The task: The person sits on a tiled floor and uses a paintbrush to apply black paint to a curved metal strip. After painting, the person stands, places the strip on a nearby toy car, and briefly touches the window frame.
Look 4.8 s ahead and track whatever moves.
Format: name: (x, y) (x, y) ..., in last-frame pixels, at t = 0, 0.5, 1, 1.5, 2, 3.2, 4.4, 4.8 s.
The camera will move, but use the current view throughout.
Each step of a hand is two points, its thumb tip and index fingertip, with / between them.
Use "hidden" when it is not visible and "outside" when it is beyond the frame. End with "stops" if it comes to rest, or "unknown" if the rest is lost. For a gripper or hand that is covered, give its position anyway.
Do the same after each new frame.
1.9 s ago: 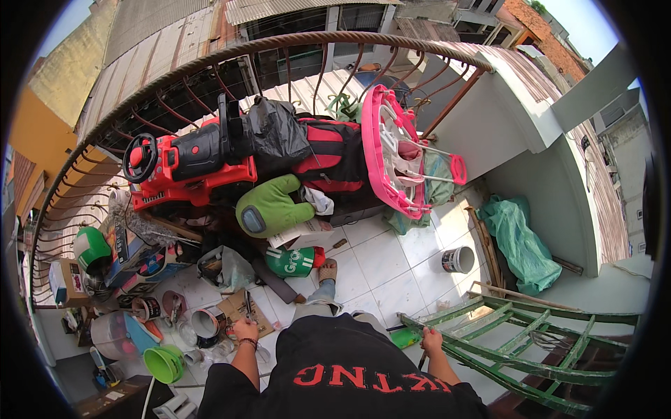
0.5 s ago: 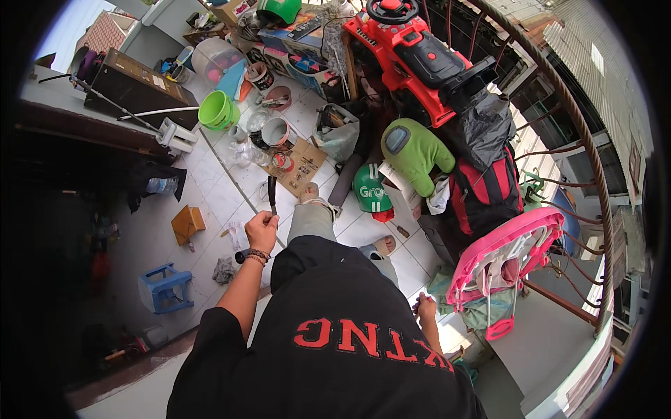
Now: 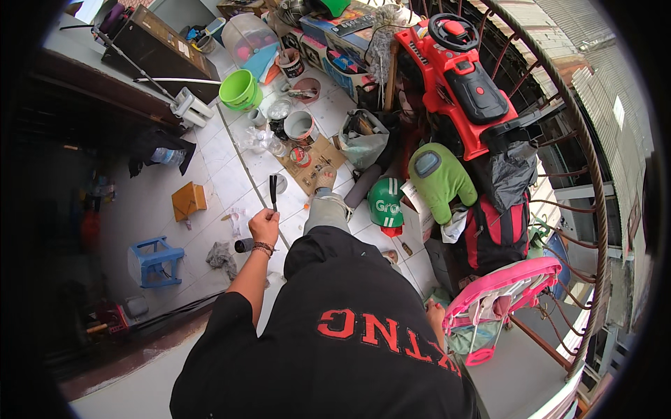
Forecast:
curved black metal strip: (274, 192) (288, 115) (212, 186) (218, 163) (311, 48) (399, 3) (389, 6) (395, 6)
left hand: (278, 214)/(274, 214) (280, 136)/(278, 137) (225, 192)/(226, 195) (233, 170)/(234, 173) (312, 61)/(310, 64) (395, 10)/(392, 9) stops
right hand: (432, 299)/(428, 307) (432, 286)/(425, 295) (469, 273)/(467, 286) (453, 250)/(449, 262) (420, 199)/(418, 212) (397, 232)/(397, 238) (391, 240)/(390, 246) (387, 240)/(389, 245)

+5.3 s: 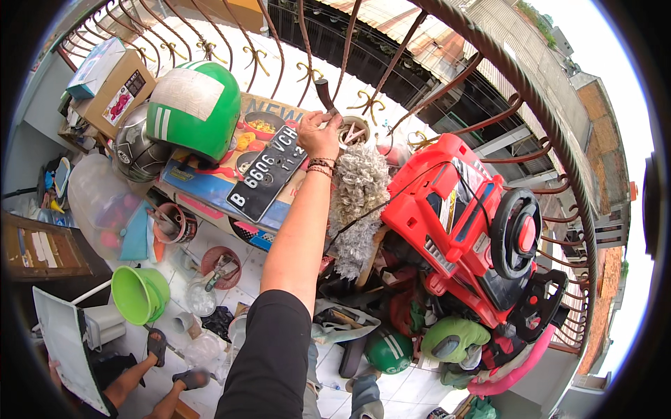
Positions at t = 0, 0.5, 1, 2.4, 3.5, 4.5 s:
curved black metal strip: (326, 97) (284, 90) (245, 230) hidden hidden hidden
left hand: (340, 118)/(332, 119) (308, 109)/(302, 112) (276, 242)/(276, 247) outside/(479, 414) outside outside
right hand: outside outside (419, 405)/(418, 411) outside unknown

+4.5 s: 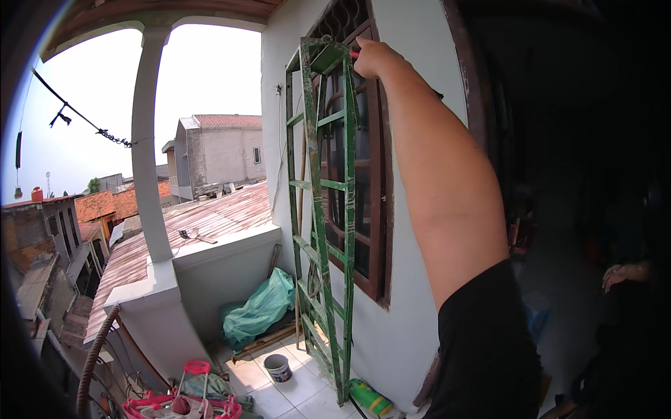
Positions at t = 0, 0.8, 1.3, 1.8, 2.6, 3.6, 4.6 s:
red-handled paintbrush: (355, 56) (498, 25) (516, 172) (509, 171) (402, 208) (390, 148) (337, 354)
right hand: (362, 60)/(361, 35) (506, 31)/(505, 10) (487, 143)/(483, 127) (480, 145)/(476, 129) (377, 205)/(376, 190) (358, 124)/(364, 109) (338, 363)/(335, 358)

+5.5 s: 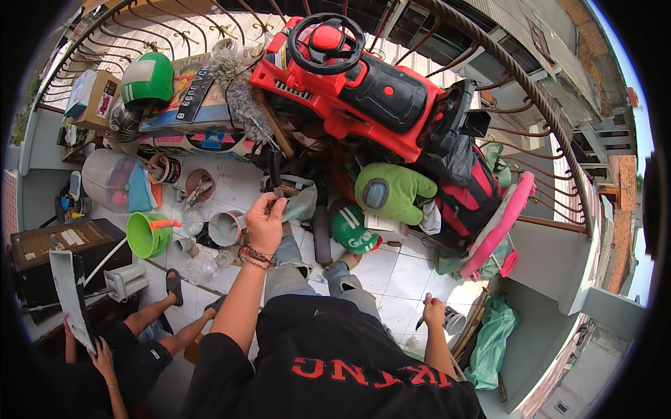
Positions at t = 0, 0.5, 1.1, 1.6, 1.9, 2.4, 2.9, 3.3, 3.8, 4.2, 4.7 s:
curved black metal strip: (275, 174) (315, 123) (370, 163) (383, 180) (345, 179) (262, 146) (319, 146) (429, 174) (430, 195) (402, 103) (379, 67)
red-handled paintbrush: (423, 318) (388, 297) (435, 279) (418, 234) (375, 217) (298, 175) (332, 182) (415, 210) (423, 226) (404, 158) (375, 84)
left hand: (282, 199)/(279, 199) (312, 143)/(308, 140) (372, 189)/(368, 188) (378, 203)/(378, 200) (344, 209)/(344, 207) (268, 177)/(268, 178) (273, 224)/(272, 217) (298, 294)/(279, 275) (353, 330)/(344, 326) (340, 338)/(343, 332) (312, 322)/(312, 314)
right hand: (429, 294)/(427, 305) (397, 281)/(397, 294) (440, 260)/(437, 271) (398, 225)/(395, 220) (350, 213)/(349, 206) (276, 177)/(277, 176) (318, 173)/(320, 176) (415, 192)/(414, 195) (412, 213)/(413, 215) (388, 116)/(386, 119) (368, 74)/(371, 77)

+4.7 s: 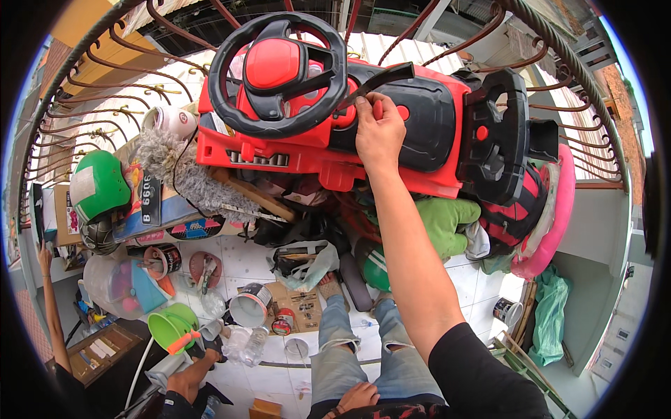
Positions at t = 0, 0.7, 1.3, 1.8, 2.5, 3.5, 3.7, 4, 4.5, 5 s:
curved black metal strip: (374, 82) (388, 110) (396, 73) (382, 79) (389, 52) (368, 58) (368, 58) (368, 58) (368, 58) (352, 56)
red-handled paintbrush: (377, 110) (387, 140) (388, 100) (382, 108) (390, 76) (384, 89) (408, 181) (452, 258) (479, 345) (477, 365)
left hand: (376, 395)/(374, 386) (365, 401)/(356, 398) (372, 393)/(365, 386) (374, 392)/(366, 386) (376, 390)/(368, 387) (371, 390)/(364, 387) (373, 389)/(366, 385) (379, 378)/(374, 376) (354, 118)/(337, 111) (343, 80)/(330, 77)
right hand: (361, 97)/(366, 99) (375, 121)/(379, 127) (378, 93)/(385, 101) (370, 99)/(374, 105) (374, 81)/(386, 80) (369, 96)/(375, 94) (390, 119)/(391, 122) (458, 202)/(446, 206) (468, 351)/(471, 351) (470, 366)/(472, 370)

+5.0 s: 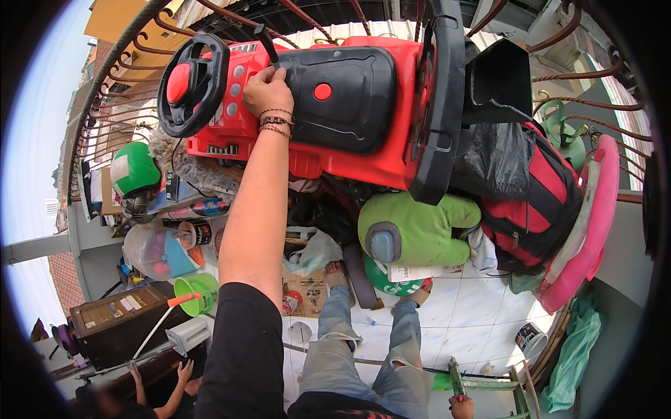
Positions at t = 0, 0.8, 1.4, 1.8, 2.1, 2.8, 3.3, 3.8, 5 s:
curved black metal strip: (268, 47) (272, 46) (283, 43) hidden hidden hidden hidden hidden hidden
red-handled paintbrush: (460, 399) (466, 390) (476, 389) (455, 396) (469, 386) (528, 309) (490, 316) (478, 341) (506, 309)
left hand: (283, 69)/(273, 69) (288, 71)/(281, 68) (301, 64)/(290, 63) (302, 61)/(290, 57) (311, 182)/(307, 190) (338, 395)/(328, 398) (376, 377)/(372, 378) (386, 370)/(385, 370) (345, 389)/(335, 392)
right hand: (451, 398)/(454, 403) (456, 389)/(459, 390) (461, 395)/(475, 385) (442, 399)/(454, 391) (456, 388)/(462, 386) (520, 313)/(524, 309) (488, 327)/(492, 318) (478, 349)/(483, 341) (502, 311)/(504, 307)

